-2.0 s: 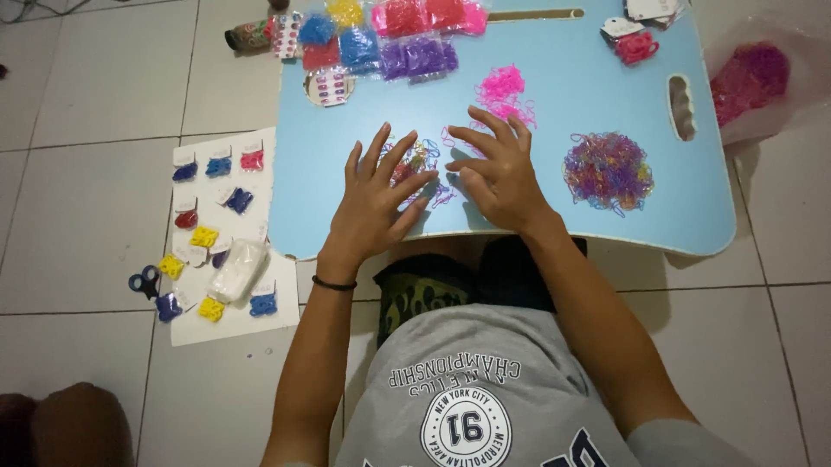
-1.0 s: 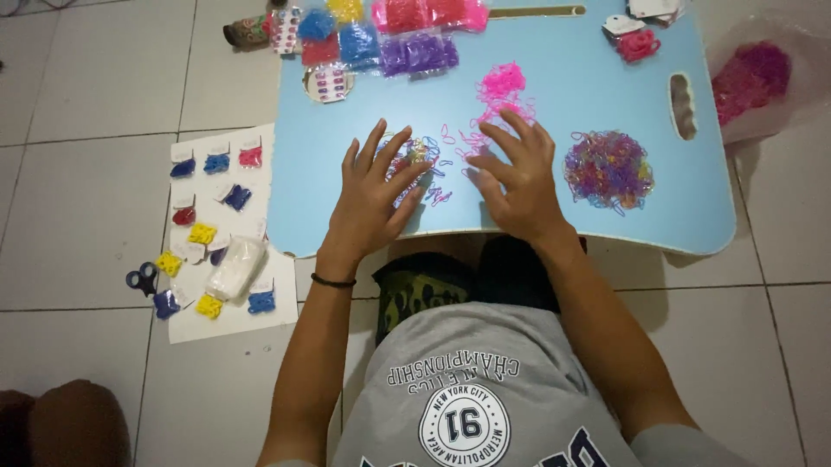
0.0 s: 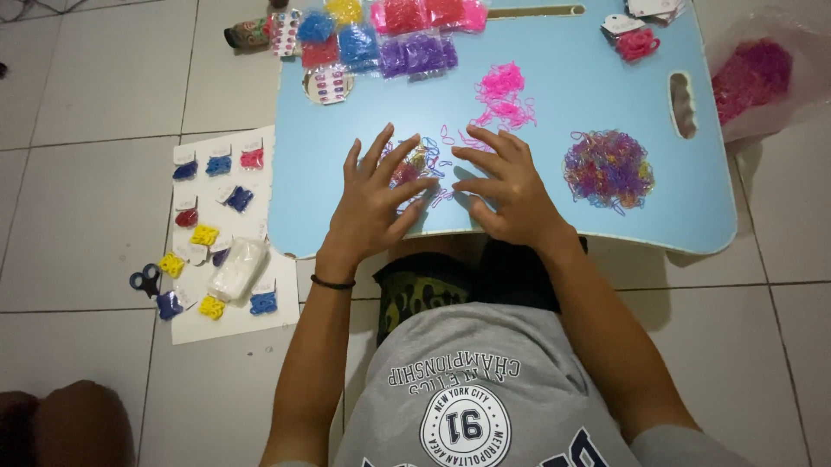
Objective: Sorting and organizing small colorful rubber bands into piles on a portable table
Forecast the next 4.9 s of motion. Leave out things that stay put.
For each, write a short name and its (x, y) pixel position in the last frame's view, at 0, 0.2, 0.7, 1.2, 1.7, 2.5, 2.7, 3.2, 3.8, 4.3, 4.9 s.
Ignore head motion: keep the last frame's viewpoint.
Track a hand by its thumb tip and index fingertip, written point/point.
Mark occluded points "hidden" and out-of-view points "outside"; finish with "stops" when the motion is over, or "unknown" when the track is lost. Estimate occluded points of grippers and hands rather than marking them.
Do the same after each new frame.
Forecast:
left hand: (419, 206)/(434, 185) (428, 218)/(441, 199) (426, 221)/(441, 202) (418, 210)/(430, 194) (417, 201)/(429, 178) (424, 193)/(428, 162) (427, 207)/(435, 182) (427, 202)/(432, 178) (414, 185)/(420, 154) (398, 176)/(401, 154) (408, 189)/(418, 167)
right hand: (476, 200)/(457, 191) (477, 204)/(456, 198) (472, 205)/(458, 202) (487, 175)/(476, 165) (447, 206)/(445, 186) (440, 211)/(438, 174) (446, 202)/(449, 176) (437, 196)/(439, 151) (431, 178)/(430, 144) (460, 191)/(453, 184) (450, 197)/(442, 175)

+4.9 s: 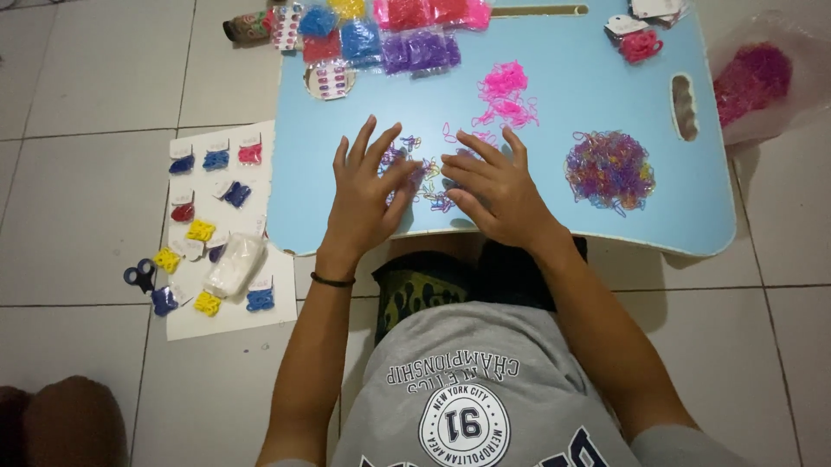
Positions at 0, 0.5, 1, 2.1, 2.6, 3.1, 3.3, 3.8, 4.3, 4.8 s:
left hand: (408, 186)/(419, 165) (408, 184)/(418, 157) (413, 186)/(423, 145) (414, 188)/(425, 168) (402, 180)/(407, 175) (408, 191)/(422, 176) (410, 187)/(424, 167) (393, 179)/(398, 163) (409, 189)/(416, 164) (426, 190)/(429, 153)
right hand: (451, 195)/(443, 173) (449, 193)/(446, 171) (447, 195)/(446, 160) (442, 198)/(441, 167) (461, 173)/(475, 153) (447, 194)/(453, 165) (445, 196)/(450, 166) (448, 194)/(453, 165) (444, 200)/(451, 162) (445, 194)/(453, 158)

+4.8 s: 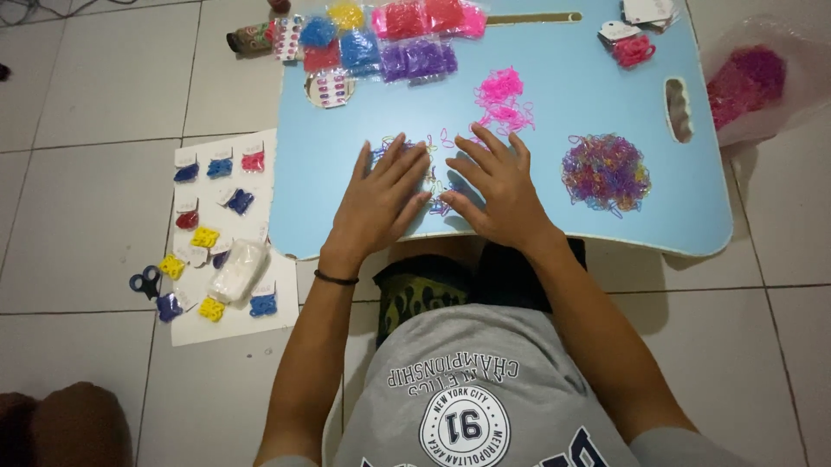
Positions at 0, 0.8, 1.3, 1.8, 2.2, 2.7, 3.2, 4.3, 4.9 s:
left hand: (424, 193)/(427, 157) (426, 170)/(419, 136) (394, 189)/(406, 165) (404, 190)/(416, 163) (407, 193)/(416, 167) (395, 190)/(406, 169) (392, 194)/(412, 168) (404, 198)/(416, 183) (403, 198)/(417, 184)
right hand: (443, 198)/(450, 162) (446, 196)/(453, 162) (449, 197)/(456, 166) (439, 209)/(445, 168) (431, 213)/(438, 170) (431, 208)/(440, 168) (450, 190)/(460, 163) (433, 217)/(440, 182) (438, 203)/(455, 173)

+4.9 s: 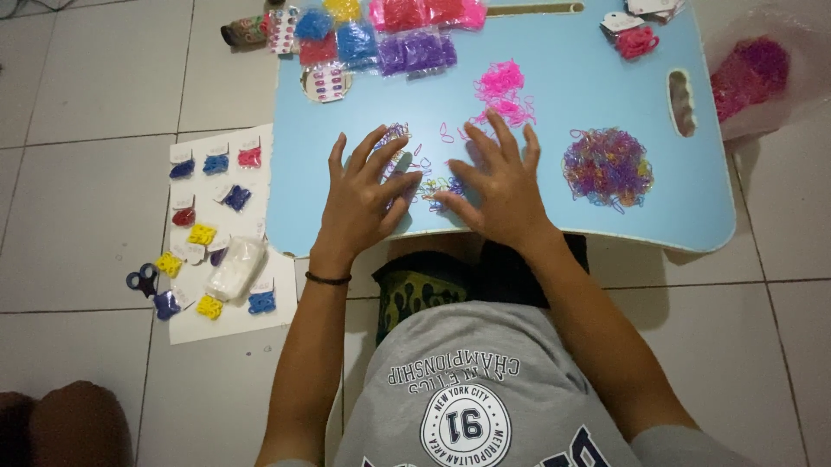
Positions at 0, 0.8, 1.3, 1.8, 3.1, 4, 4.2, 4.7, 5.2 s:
small bunch of multicolored rubber bands: (410, 174) (411, 172) (402, 175) (407, 176) (438, 190) (422, 178) (418, 178) (413, 172) (401, 173)
left hand: (403, 195)/(417, 181) (403, 208)/(430, 166) (363, 165)/(366, 133) (394, 173)/(399, 157) (435, 153)/(430, 153) (432, 187)/(442, 171) (424, 186)/(430, 168) (419, 191)/(421, 165) (370, 157)/(387, 154)
right hand: (439, 200)/(456, 169) (461, 172)/(466, 149) (463, 171)/(469, 149) (463, 171)/(469, 151) (464, 173)/(469, 153) (459, 187)/(457, 167) (463, 180)/(464, 166) (467, 174)/(471, 159) (467, 173)/(469, 158)

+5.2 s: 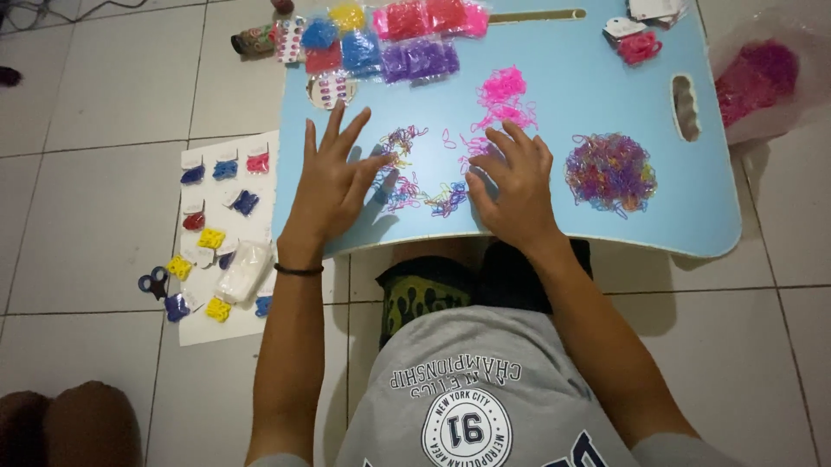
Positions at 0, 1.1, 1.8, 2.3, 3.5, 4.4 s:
left hand: (374, 163)/(391, 160) (396, 182)/(412, 171) (406, 186)/(416, 178) (435, 204)/(441, 177) (420, 182)/(422, 158) (412, 177)/(416, 156)

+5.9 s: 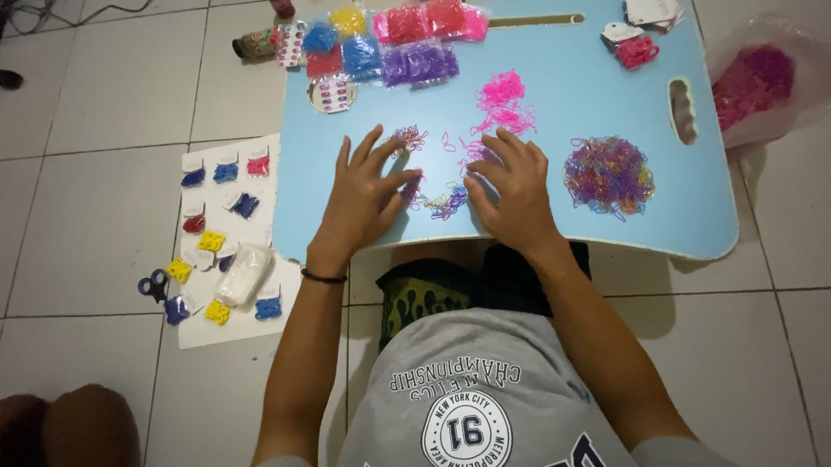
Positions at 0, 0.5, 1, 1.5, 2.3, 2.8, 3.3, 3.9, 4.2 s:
left hand: (399, 195)/(419, 177) (394, 197)/(414, 177) (401, 197)/(422, 173) (404, 198)/(422, 169) (404, 199)/(423, 175) (402, 198)/(419, 177) (386, 201)/(412, 183) (408, 203)/(435, 184) (392, 171)/(407, 153)
right hand: (468, 183)/(471, 168) (438, 222)/(434, 179) (438, 221)/(436, 184) (438, 220)/(438, 181) (435, 218)/(438, 173) (442, 210)/(447, 172) (444, 203)/(455, 171) stops

